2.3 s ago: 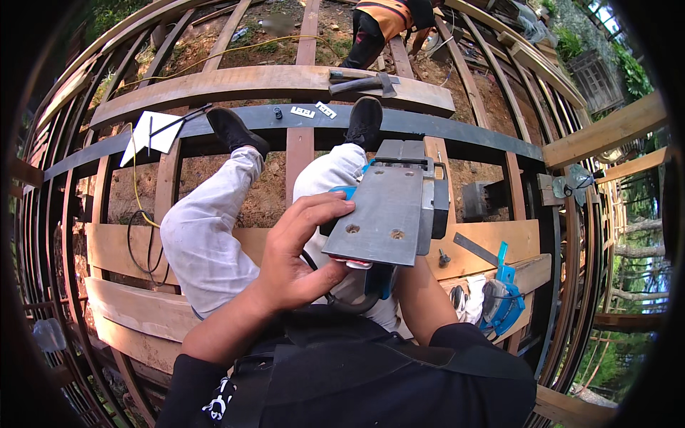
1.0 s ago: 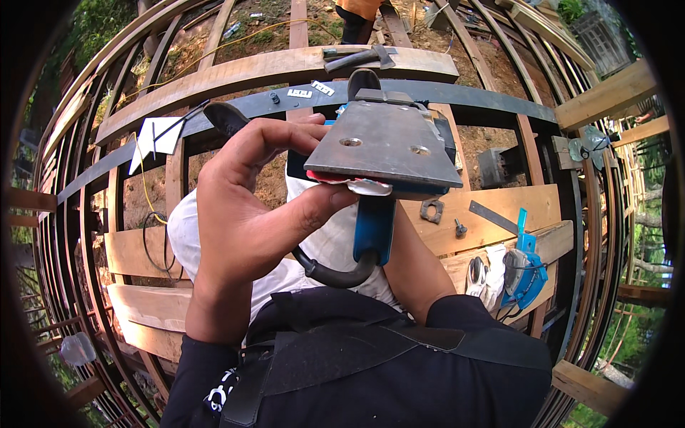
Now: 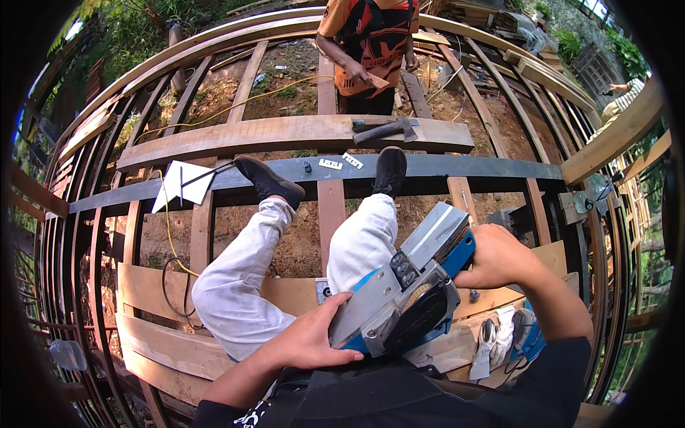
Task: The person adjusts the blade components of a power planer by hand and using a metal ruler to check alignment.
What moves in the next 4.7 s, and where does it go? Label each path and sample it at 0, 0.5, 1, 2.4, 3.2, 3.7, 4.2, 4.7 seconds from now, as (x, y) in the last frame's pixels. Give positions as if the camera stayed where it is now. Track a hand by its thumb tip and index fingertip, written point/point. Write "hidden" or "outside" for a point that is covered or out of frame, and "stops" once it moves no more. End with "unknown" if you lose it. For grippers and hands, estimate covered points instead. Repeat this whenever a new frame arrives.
blue power planer: (407, 287) (397, 300) (407, 286) (325, 263) (388, 255) (385, 245) (366, 254) (366, 259)
small metal planer blade: (331, 164) (331, 164) (331, 164) (331, 164) (337, 166) (335, 165) (332, 164) (316, 222)
left hand: (358, 358)/(345, 294) (333, 356)/(336, 301) (350, 351)/(352, 303) (325, 324)/(330, 301) (332, 172)/(334, 160) (331, 168)/(333, 166) (330, 171)/(329, 167) (308, 213)/(304, 209)
right hand: (456, 278)/(462, 264) (443, 307)/(438, 277) (469, 266)/(457, 231) (359, 276)/(360, 260) (398, 281)/(406, 269) (390, 269)/(398, 254) (369, 264)/(377, 248) (355, 265)/(370, 245)

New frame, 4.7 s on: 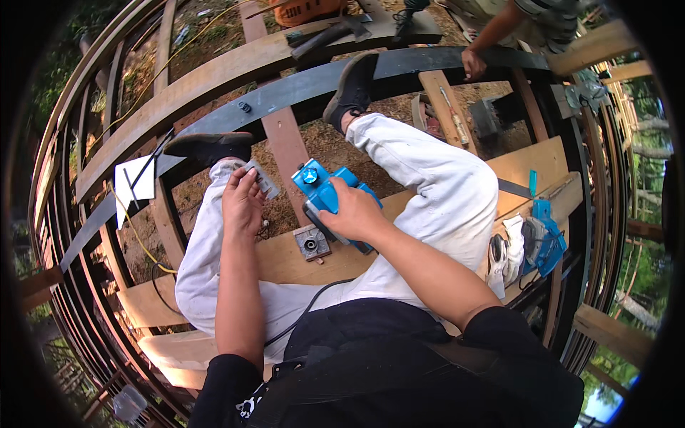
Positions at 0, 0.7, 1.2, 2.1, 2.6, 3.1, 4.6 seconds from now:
small metal planer blade: (262, 180) (274, 183) (259, 200) (269, 195) (231, 216) (265, 226) (302, 193)
metal square ruler with teal handle: (515, 188) (520, 191) (532, 182) (508, 163) (545, 66) (374, 205) (343, 220)
left hand: (252, 171)/(246, 168) (247, 181)/(241, 176) (250, 181)/(246, 173) (246, 187)/(239, 180) (222, 185)/(217, 177) (272, 184)/(269, 178) (303, 171)/(300, 164)
right hand: (325, 214)/(336, 182) (498, 190)/(495, 177) (499, 184)/(498, 172) (503, 157)/(503, 152) (606, 79)/(601, 72) (378, 133)/(363, 123) (341, 179)/(323, 169)

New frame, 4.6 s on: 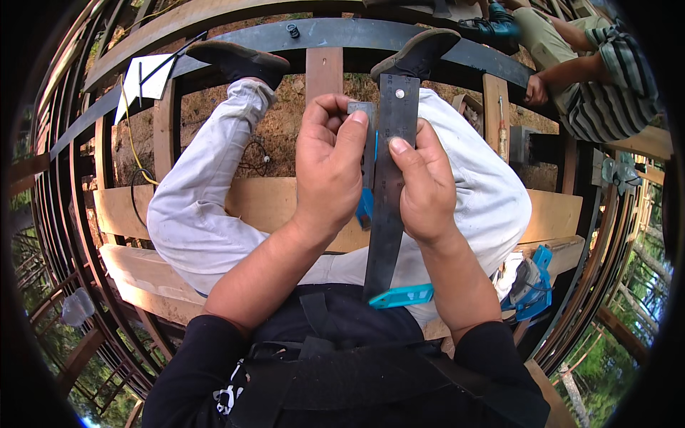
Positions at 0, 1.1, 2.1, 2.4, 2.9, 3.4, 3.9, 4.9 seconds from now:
small metal planer blade: (365, 139) (369, 139) (366, 137) (349, 137) (394, 76) (468, 64) (474, 80) (472, 95)
metal square ruler with teal handle: (389, 193) (391, 194) (388, 192) (427, 188) (560, 134) (483, 160) (474, 145) (466, 147)
left hand: (357, 114)/(354, 104) (363, 114)/(357, 103) (359, 112)/(354, 101) (346, 104)/(339, 101) (401, 52)/(396, 53) (475, 50)/(472, 50) (481, 65)/(477, 64) (478, 78)/(473, 78)
right hand: (398, 142)/(381, 122) (402, 139)/(384, 121) (400, 138)/(384, 121) (445, 132)/(435, 122) (597, 113)/(592, 112) (506, 118)/(508, 104) (495, 108)/(503, 94) (485, 106)/(488, 89)

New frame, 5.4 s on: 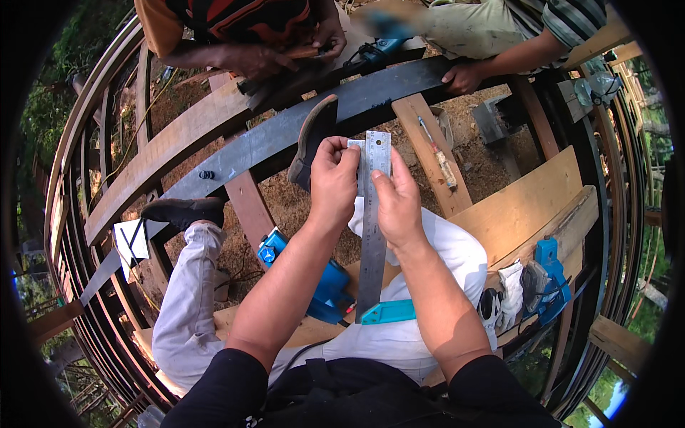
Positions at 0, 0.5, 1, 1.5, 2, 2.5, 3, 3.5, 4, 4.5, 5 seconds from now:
small metal planer blade: (360, 164) (361, 164) (362, 164) (363, 164) (363, 164) (368, 161) (373, 158) (377, 153) (376, 154) (365, 149) (375, 155)
metal square ruler with teal handle: (374, 227) (375, 227) (375, 228) (375, 229) (376, 229) (378, 227) (381, 225) (383, 221) (382, 221) (391, 229) (400, 228)
left hand: (355, 145)/(353, 144) (357, 144)/(355, 144) (358, 146)/(355, 146) (358, 144)/(356, 143) (357, 144)/(356, 144) (364, 141)/(361, 142) (372, 137)/(368, 139) (375, 139)/(372, 139) (375, 141)/(372, 141) (366, 130)/(364, 132) (376, 137)/(373, 136)
right hand: (375, 171)/(376, 144) (378, 171)/(378, 143) (378, 171)/(378, 144) (378, 171)/(378, 144) (378, 171)/(379, 144) (381, 170)/(382, 143) (388, 165)/(388, 140) (389, 161)/(391, 141) (388, 163)/(389, 143) (395, 166)/(386, 139) (401, 159)/(384, 142)

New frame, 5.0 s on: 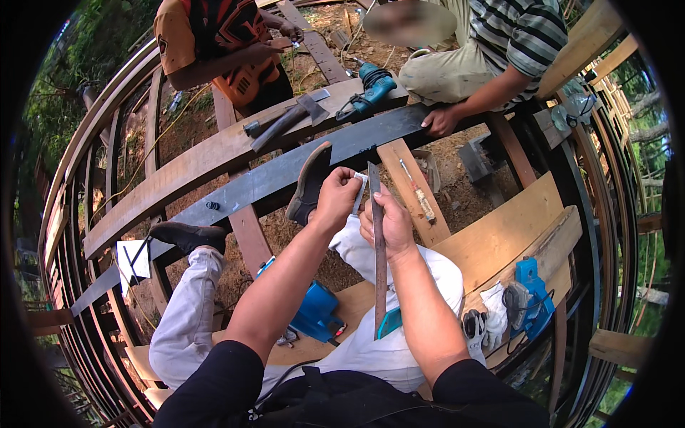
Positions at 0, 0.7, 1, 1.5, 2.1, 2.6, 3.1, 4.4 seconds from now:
small metal planer blade: (360, 193) (339, 176) (348, 193) (346, 188) (353, 193) (345, 196) (279, 285) (238, 309)
metal square ruler with teal handle: (380, 251) (378, 259) (366, 249) (369, 259) (367, 250) (366, 251) (365, 241) (463, 244)
left hand: (360, 177)/(358, 176) (335, 158)/(334, 161) (344, 176)/(343, 177) (342, 172)/(341, 172) (351, 176)/(348, 176) (338, 182)/(337, 182) (275, 271)/(274, 270) (230, 297)/(234, 290)
right hand: (379, 194)/(365, 180) (373, 199)/(355, 186) (364, 198)/(363, 176) (363, 203)/(355, 184) (366, 197)/(364, 178) (362, 199)/(359, 181) (374, 185)/(367, 179) (462, 246)/(466, 245)

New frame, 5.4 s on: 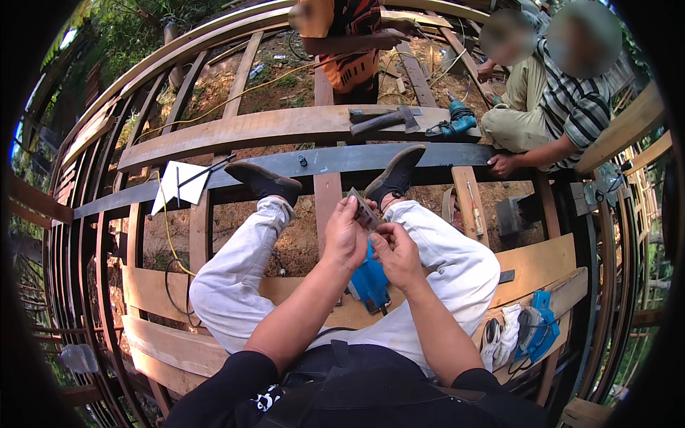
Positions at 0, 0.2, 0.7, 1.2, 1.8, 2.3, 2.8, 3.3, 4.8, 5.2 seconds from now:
small metal planer blade: (362, 208) (358, 195) (346, 188) (355, 190) (345, 231) (344, 230) (342, 228) (346, 230) (498, 118) (498, 118)
left hand: (349, 197)/(355, 199) (345, 190)/(348, 195) (336, 187)/(340, 198) (332, 187)/(335, 197) (320, 233)/(322, 240) (319, 230)/(325, 237) (320, 230)/(325, 236) (326, 234)/(328, 238) (318, 270)/(320, 273) (337, 293)/(340, 296)
right hand: (378, 235)/(380, 231) (373, 200)/(367, 210) (361, 188)/(362, 196) (361, 188)/(361, 201) (348, 230)/(345, 243) (348, 227)/(345, 240) (348, 226)/(346, 240) (352, 229)/(349, 238) (378, 285)/(381, 272) (366, 300)/(368, 287)

